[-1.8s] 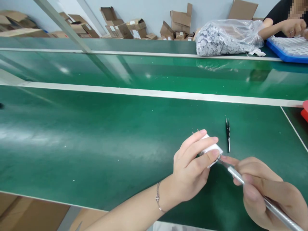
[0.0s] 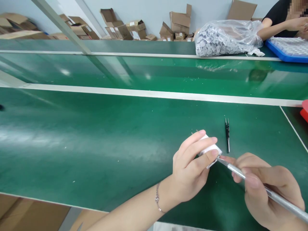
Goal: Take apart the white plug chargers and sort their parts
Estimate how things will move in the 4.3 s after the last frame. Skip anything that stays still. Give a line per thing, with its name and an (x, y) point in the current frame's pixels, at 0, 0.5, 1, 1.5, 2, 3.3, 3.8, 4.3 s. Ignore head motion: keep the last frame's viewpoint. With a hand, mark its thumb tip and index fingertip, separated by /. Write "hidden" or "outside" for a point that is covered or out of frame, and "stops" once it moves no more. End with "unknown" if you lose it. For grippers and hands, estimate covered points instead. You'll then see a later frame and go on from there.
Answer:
silver craft knife: (261, 188) (260, 187) (260, 188) (260, 188) (261, 188) (261, 188) (255, 178) (251, 170)
left hand: (209, 155)/(217, 158) (208, 153)/(218, 157) (209, 154)/(218, 156) (209, 154)/(217, 157) (212, 155)/(217, 157) (210, 155)/(218, 157) (211, 162)/(223, 156) (228, 172)/(211, 139)
right hand: (246, 171)/(246, 193) (248, 175)/(246, 195) (247, 173)/(244, 194) (246, 175)/(244, 193) (245, 177)/(246, 191) (244, 180)/(241, 192) unknown

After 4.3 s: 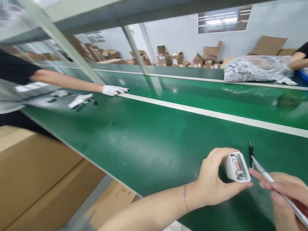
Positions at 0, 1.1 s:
white plug charger housing: (237, 167) (244, 173)
silver craft knife: (279, 191) (285, 212)
left hand: (255, 189)/(240, 154) (248, 186)/(247, 158)
right hand: (268, 196)/(271, 194) (266, 193)/(273, 225)

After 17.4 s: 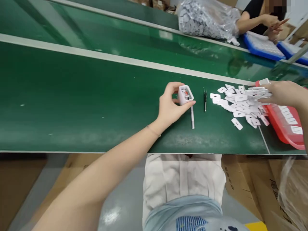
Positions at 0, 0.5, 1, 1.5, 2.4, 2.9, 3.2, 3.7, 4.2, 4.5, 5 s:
white plug charger housing: (185, 95) (186, 93) (187, 93) (191, 97) (193, 102) (194, 100) (194, 95) (197, 90) (194, 92) stops
bunch of white cover plates: (250, 101) (242, 101) stops
white slotted cover plate: hidden hidden hidden (211, 92) (197, 104) (197, 103) (198, 98) (200, 95) (196, 97) stops
left hand: (195, 101)/(184, 87) (195, 100)/(187, 85) (196, 103)/(188, 87) (198, 107)/(193, 86) (199, 110)/(200, 94) (199, 113)/(201, 87) (198, 106)/(200, 86) (198, 100)/(197, 89) (197, 104)/(197, 87) (198, 105)/(198, 88) (197, 105)/(197, 85)
right hand: (256, 97)/(264, 90) (248, 100)/(247, 90) (274, 67)/(259, 65) (208, 87)/(204, 72) (191, 106)/(190, 83) (196, 99)/(190, 87) (197, 96)/(190, 83) (199, 94)/(196, 77) (197, 94)/(190, 81) (196, 94)/(191, 82) (199, 93)/(194, 81)

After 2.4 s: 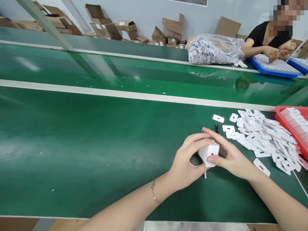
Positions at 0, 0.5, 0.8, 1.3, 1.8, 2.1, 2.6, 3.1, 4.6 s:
white plug charger housing: (207, 153) (209, 151) (209, 148) (211, 138) (209, 142) (209, 142) (208, 140) (207, 137) (206, 142)
white slotted cover plate: (212, 155) (213, 156) (214, 152) (216, 145) (212, 149) (212, 149) (211, 149) (210, 147) (210, 150)
left hand: (215, 162)/(216, 144) (215, 167)/(217, 138) (215, 163)/(216, 137) (214, 154)/(211, 133) (213, 157)/(211, 133) (214, 157)/(212, 133) (213, 159)/(210, 131) (209, 145)/(208, 127) (214, 156)/(206, 133)
right hand: (205, 159)/(203, 127) (211, 150)/(203, 132) (212, 149)/(203, 130) (214, 145)/(210, 122) (212, 146)/(203, 129) (211, 146)/(205, 131) (214, 143)/(207, 126) (215, 141)/(207, 124) (213, 145)/(199, 138)

